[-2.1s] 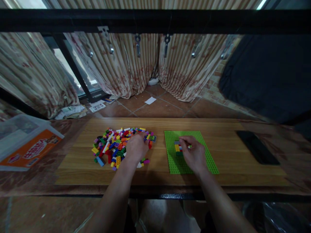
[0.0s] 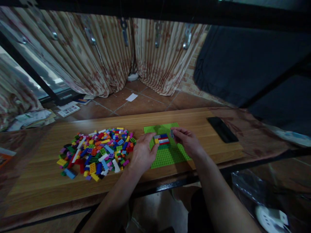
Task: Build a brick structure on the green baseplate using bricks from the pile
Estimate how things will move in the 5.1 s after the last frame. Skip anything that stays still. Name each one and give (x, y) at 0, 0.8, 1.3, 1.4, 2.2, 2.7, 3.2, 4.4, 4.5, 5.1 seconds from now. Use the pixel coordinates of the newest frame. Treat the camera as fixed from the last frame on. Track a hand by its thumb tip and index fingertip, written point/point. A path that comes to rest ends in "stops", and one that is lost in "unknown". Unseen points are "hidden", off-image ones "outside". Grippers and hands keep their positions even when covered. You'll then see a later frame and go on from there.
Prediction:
gray brick: (172, 133) (169, 143) (169, 144) (169, 144) hidden hidden (169, 143) stops
long white brick: (116, 166) (116, 166) (116, 166) (116, 166) (116, 166) (116, 166) (116, 166) (116, 166) (116, 167) (127, 148)
left hand: (157, 144)/(157, 135) (161, 153)/(165, 145) (161, 153)/(165, 145) (161, 153)/(165, 145) (165, 154)/(169, 146) (165, 153)/(170, 146) (156, 143)/(159, 135) (97, 125)/(99, 121) (98, 125)/(99, 122) (127, 131)/(128, 128)
right hand: (173, 132)/(171, 132) (169, 139)/(168, 141) (168, 140)/(168, 141) (168, 140)/(168, 141) (167, 140)/(170, 144) (168, 140)/(170, 146) (177, 128)/(176, 136) (116, 175)/(115, 169) (118, 170)/(115, 169) (135, 151)/(128, 149)

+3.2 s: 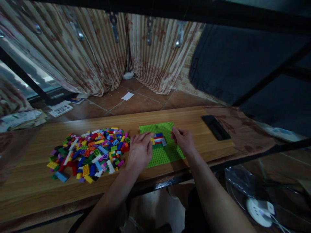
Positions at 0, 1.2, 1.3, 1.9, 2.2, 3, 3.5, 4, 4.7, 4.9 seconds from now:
long white brick: (110, 167) (110, 167) (110, 168) (122, 149) (143, 139) (158, 145) stops
left hand: (150, 143)/(154, 135) (89, 125)/(91, 122) (90, 126)/(92, 122) (121, 131)/(122, 128) (140, 140)/(143, 137) (154, 147)/(156, 147) (155, 147)/(157, 148) (156, 147)/(157, 149) (155, 147)/(157, 148) (154, 149)/(157, 144)
right hand: (172, 127)/(171, 135) (110, 176)/(109, 170) (112, 171)/(109, 170) (129, 151)/(122, 150) (149, 137)/(145, 137) (165, 133)/(163, 134) (161, 139)/(161, 138) (160, 143)/(161, 140) (159, 143)/(161, 140) (161, 140)/(161, 139)

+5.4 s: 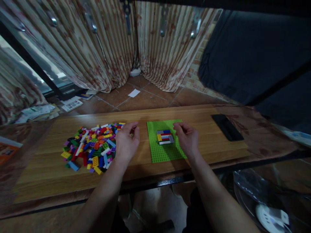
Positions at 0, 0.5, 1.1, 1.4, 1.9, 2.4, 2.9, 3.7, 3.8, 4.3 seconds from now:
red brick: (132, 144) (132, 144) (132, 144) (132, 145) (132, 146) (147, 134) (173, 128) (170, 133) (170, 133) hidden
left hand: (138, 128)/(139, 124) (106, 119)/(107, 115) (96, 120)/(96, 116) (97, 120)/(97, 117) (110, 120)/(110, 117) (144, 132)/(147, 130) (159, 138)/(161, 131) (167, 141)/(167, 134) stops
right hand: (176, 125)/(172, 127) (138, 149)/(134, 149) (131, 157)/(128, 158) (137, 147)/(132, 146) (134, 148)/(131, 147) (146, 137)/(144, 132) (173, 128)/(172, 127) (173, 130)/(170, 133) (173, 130)/(170, 132) (169, 131)/(169, 131)

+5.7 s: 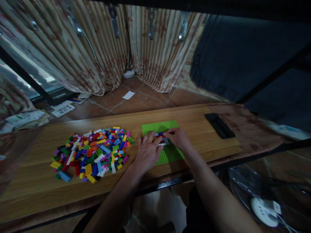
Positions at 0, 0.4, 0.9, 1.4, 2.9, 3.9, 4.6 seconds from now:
dark blue brick: hidden hidden (121, 147) (121, 147) (143, 137) (153, 142) (135, 142)
left hand: (162, 147)/(162, 138) (146, 136)/(146, 129) (108, 127)/(109, 124) (100, 128)/(102, 124) (141, 135)/(142, 131) (151, 143)/(154, 140) (115, 138)/(120, 131)
right hand: (164, 134)/(165, 136) (169, 128)/(169, 135) (154, 133)/(153, 137) (130, 149)/(124, 147) (141, 139)/(139, 137) (168, 127)/(166, 127) (135, 147)/(131, 149)

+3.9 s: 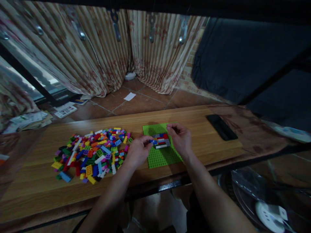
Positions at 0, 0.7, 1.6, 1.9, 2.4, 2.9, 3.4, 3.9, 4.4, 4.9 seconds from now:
dark blue brick: (155, 142) (138, 142) hidden hidden (136, 140) stops
light blue brick: hidden hidden (126, 142) (149, 138) (162, 141) (165, 142) (165, 143) (165, 143) stops
left hand: (153, 144)/(156, 141) (117, 138)/(122, 132) (125, 133)/(128, 133) (146, 139)/(150, 138) (157, 143)/(161, 142) (160, 142)/(162, 143) (161, 143)/(162, 143) (160, 143)/(162, 143) (157, 138)/(158, 141) (144, 132)/(147, 134)
right hand: (169, 127)/(168, 128) (136, 148)/(133, 149) (130, 142)/(128, 141) (152, 139)/(150, 138) (174, 130)/(171, 130) (170, 135)/(168, 136) (166, 140)/(167, 137) (166, 141)/(166, 139) (169, 135)/(169, 135) (173, 128)/(171, 130)

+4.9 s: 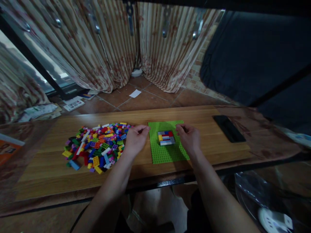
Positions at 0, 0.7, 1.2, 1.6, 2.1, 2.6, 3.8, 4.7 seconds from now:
dark blue brick: (139, 136) (139, 136) (140, 135) (146, 132) (157, 133) (159, 134) (167, 135) (168, 136)
left hand: (148, 127)/(151, 131) (132, 134)/(135, 131) (138, 137)/(140, 137) (145, 134)/(146, 132) (156, 136)/(159, 131) (157, 137)/(162, 129) (163, 139)/(164, 136) (165, 140)/(167, 140)
right hand: (177, 126)/(175, 128) (169, 126)/(167, 129) (171, 125)/(169, 127) (175, 124)/(173, 126) (175, 125)/(172, 128) (164, 136)/(160, 133) (177, 131)/(174, 134) (168, 134)/(170, 134)

